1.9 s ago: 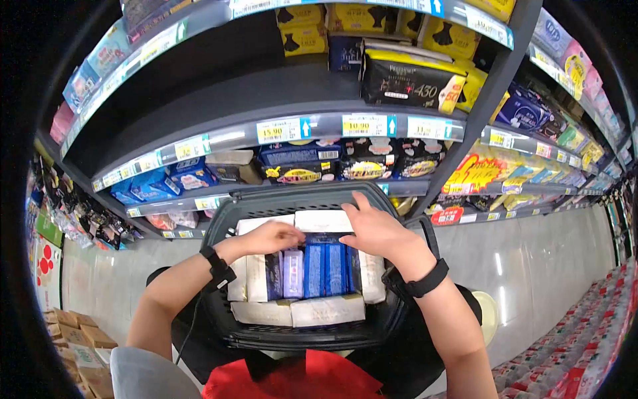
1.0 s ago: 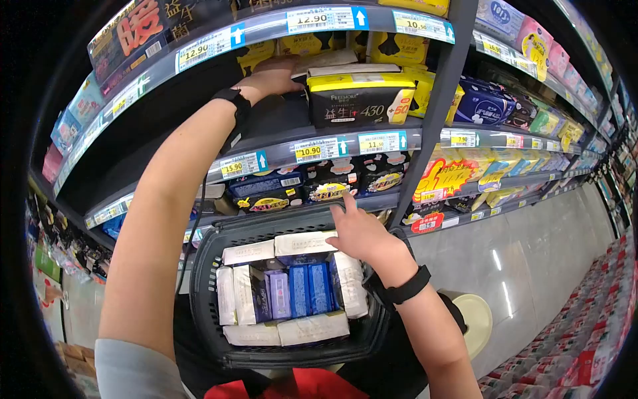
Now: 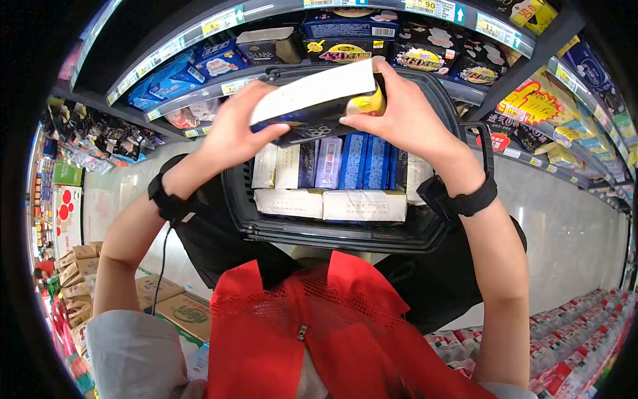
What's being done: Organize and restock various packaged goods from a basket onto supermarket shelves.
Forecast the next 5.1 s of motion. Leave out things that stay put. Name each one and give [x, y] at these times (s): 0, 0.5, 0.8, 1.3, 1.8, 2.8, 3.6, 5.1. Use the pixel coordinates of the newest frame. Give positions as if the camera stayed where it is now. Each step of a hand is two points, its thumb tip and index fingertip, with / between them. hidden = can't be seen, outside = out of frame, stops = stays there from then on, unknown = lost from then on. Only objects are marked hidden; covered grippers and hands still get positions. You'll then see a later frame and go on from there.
navy pad pack with white edge: [317, 102] [320, 143] [313, 148] [321, 156] [318, 156] stops
navy pad pack with white edge: outside outside outside outside outside outside outside [360, 158]
left hand: [281, 123]/[278, 86] [324, 137]/[309, 127] [321, 139]/[298, 118] [334, 155]/[345, 142] [345, 168]/[336, 163] [306, 138]/[312, 129] [289, 123]/[290, 115] [290, 116]/[290, 108]
right hand: [346, 117]/[359, 59] [365, 96]/[363, 64] [368, 93]/[366, 61] [374, 103]/[369, 74] [377, 107]/[372, 79] outside unknown

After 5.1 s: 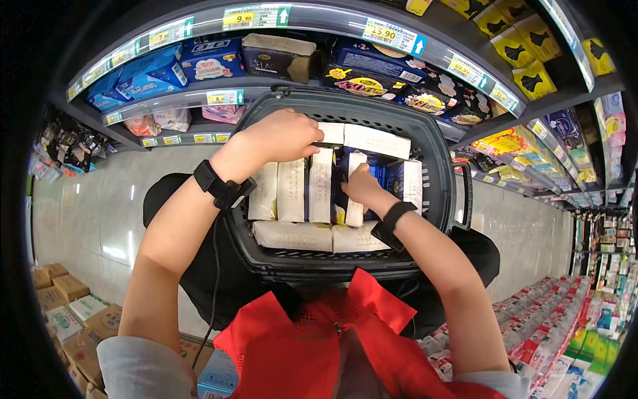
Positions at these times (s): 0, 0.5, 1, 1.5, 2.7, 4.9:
black 430 pad pack with yellow edge: outside outside outside outside [378, 186] [404, 191]
right hand: [340, 180]/[365, 170] [341, 199]/[352, 186] [359, 38]/[361, 22] [400, 1]/outside [363, 183]/[387, 172] unknown

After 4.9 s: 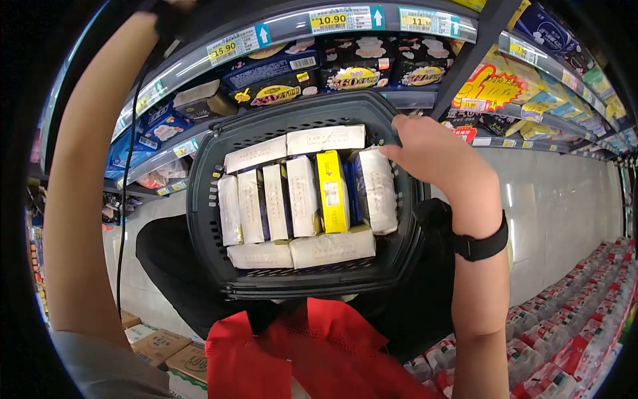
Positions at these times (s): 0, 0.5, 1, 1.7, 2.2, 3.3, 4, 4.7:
yellow pad pack with black dress print: hidden [330, 69] [423, 62] [412, 73] [390, 69] [286, 140] [270, 160] [246, 149]

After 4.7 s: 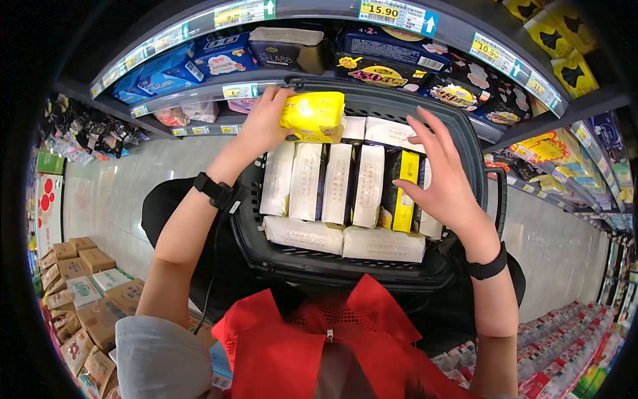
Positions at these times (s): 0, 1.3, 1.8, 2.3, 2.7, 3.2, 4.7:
yellow pad pack with black dress print: [313, 116] [313, 121] [312, 117] [312, 117] [312, 117] [311, 116] [342, 121]
yellow pad pack with black dress print: hidden outside outside outside [499, 69] [392, 124] [381, 114]
left hand: [291, 126]/[293, 93] [358, 123]/[388, 82] outside outside [441, 84]/[474, 49] [315, 134]/[335, 90] [336, 148]/[367, 111]
right hand: [402, 182]/[409, 119] [437, 165]/[457, 107] [513, 129]/[548, 93] [508, 103]/[548, 83] [487, 117]/[553, 78] [408, 147]/[418, 104] [564, 56]/[577, 41]

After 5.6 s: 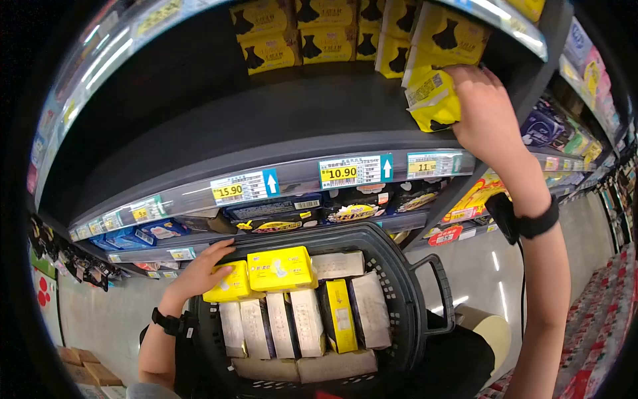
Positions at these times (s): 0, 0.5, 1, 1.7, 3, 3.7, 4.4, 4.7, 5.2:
yellow pad pack with black dress print: [229, 282] [229, 282] [229, 282] [229, 282] [229, 282] [229, 282] [266, 279] stops
yellow pad pack with black dress print: [281, 269] [281, 269] [281, 269] [281, 269] hidden [323, 265] stops
yellow pad pack with black dress print: [435, 99] [415, 108] [321, 337] [291, 273] [307, 273] [397, 245] [376, 255] stops
left hand: [231, 268]/[233, 249] [250, 280]/[252, 257] [324, 333]/[310, 273] [281, 297]/[277, 270] [276, 277]/[308, 272] [296, 291]/[294, 251] [286, 285]/[289, 232] [265, 287]/[267, 248] [272, 286]/[276, 246]
right hand: [467, 104]/[446, 68] [445, 122]/[437, 72] [355, 373]/[351, 331] [467, 358]/[481, 340] [446, 260]/[438, 220] [418, 255]/[407, 218] [389, 267]/[366, 240] [385, 264]/[363, 238] [369, 276]/[363, 228]

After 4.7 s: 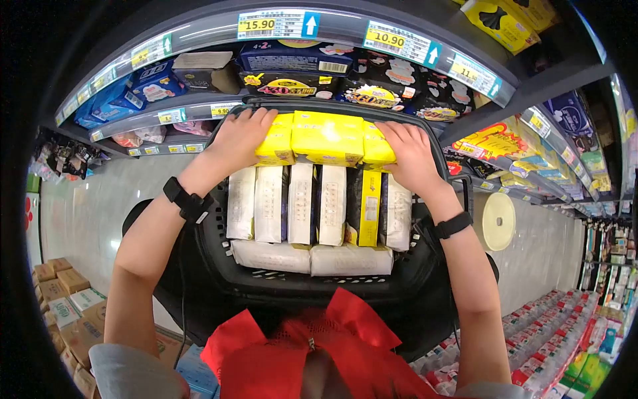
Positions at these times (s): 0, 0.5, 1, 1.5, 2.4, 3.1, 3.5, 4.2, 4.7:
yellow pad pack with black dress print: [531, 10] [531, 10] [531, 10] [531, 10] outside outside [343, 26] [225, 199] [234, 206]
left hand: [255, 154]/[271, 110] [265, 153]/[284, 106] [303, 181]/[326, 136] [300, 161]/[328, 123] [287, 156]/[308, 126] [277, 144]/[294, 119] [223, 66]/[249, 94] [225, 179]/[225, 160] [221, 175]/[230, 169]
right hand: [391, 159]/[380, 123] [373, 166]/[384, 112] [351, 169]/[346, 127] outside/[533, 5] [545, 2]/[543, 1] outside [334, 75]/[431, 9] [213, 227]/[241, 174] [236, 244]/[227, 200]

